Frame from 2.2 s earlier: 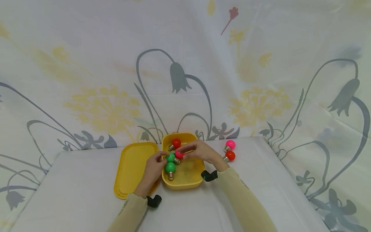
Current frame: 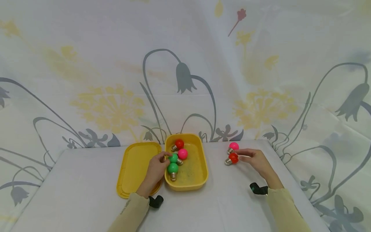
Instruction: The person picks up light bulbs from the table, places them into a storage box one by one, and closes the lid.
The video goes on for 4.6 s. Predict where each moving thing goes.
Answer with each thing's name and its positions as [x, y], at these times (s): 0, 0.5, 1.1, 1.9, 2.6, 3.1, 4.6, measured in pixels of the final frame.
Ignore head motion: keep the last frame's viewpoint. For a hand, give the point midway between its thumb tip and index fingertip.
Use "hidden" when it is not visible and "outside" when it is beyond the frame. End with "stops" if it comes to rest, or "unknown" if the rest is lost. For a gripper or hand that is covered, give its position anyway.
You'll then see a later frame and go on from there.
right hand: [238, 154] [238, 156] [235, 158] stops

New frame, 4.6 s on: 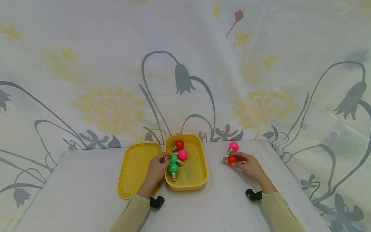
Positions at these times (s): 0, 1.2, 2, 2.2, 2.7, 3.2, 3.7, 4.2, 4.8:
red light bulb: [231, 160] [231, 158] [229, 157] [229, 157] [228, 156] [225, 156] [223, 155] [219, 155] [212, 154]
right hand: [233, 159] [233, 158] [231, 156] [231, 156] [230, 155] [227, 156] [224, 155] [220, 154] [214, 153]

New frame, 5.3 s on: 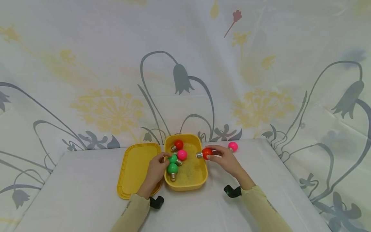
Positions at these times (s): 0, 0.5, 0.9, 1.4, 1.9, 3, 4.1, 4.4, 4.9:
red light bulb: [206, 153] [199, 151] [193, 151] [186, 151] [182, 155] [183, 161] [184, 165] stops
right hand: [208, 151] [202, 149] [195, 148] [189, 148] [185, 152] [184, 159] [187, 162] stops

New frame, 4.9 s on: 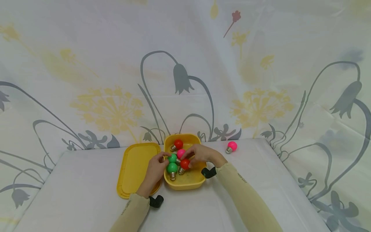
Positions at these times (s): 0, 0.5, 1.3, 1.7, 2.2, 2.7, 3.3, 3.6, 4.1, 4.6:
red light bulb: [184, 165] [185, 167] [187, 168] [192, 180] stops
right hand: [187, 163] [187, 163] [186, 162] [186, 160] [185, 158] [187, 154] [199, 143] [208, 139] [224, 136] [231, 141]

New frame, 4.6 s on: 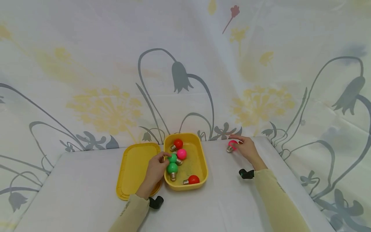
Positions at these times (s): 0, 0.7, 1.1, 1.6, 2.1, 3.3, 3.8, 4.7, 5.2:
pink light bulb: [232, 146] [232, 146] [232, 147] [232, 146] [232, 147] [228, 145] [227, 146] [225, 146] [222, 147]
right hand: [232, 140] [233, 145] [232, 146] [232, 145] [233, 146] [229, 145] [228, 146] [225, 146] [222, 147]

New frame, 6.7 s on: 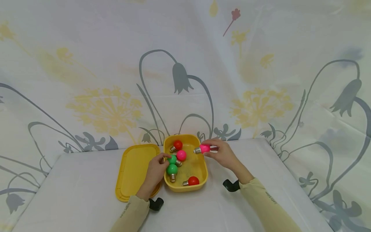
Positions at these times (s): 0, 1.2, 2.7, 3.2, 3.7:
pink light bulb: [203, 149] [185, 154] [186, 162] [187, 164] [187, 165]
right hand: [204, 149] [186, 153] [188, 161] stops

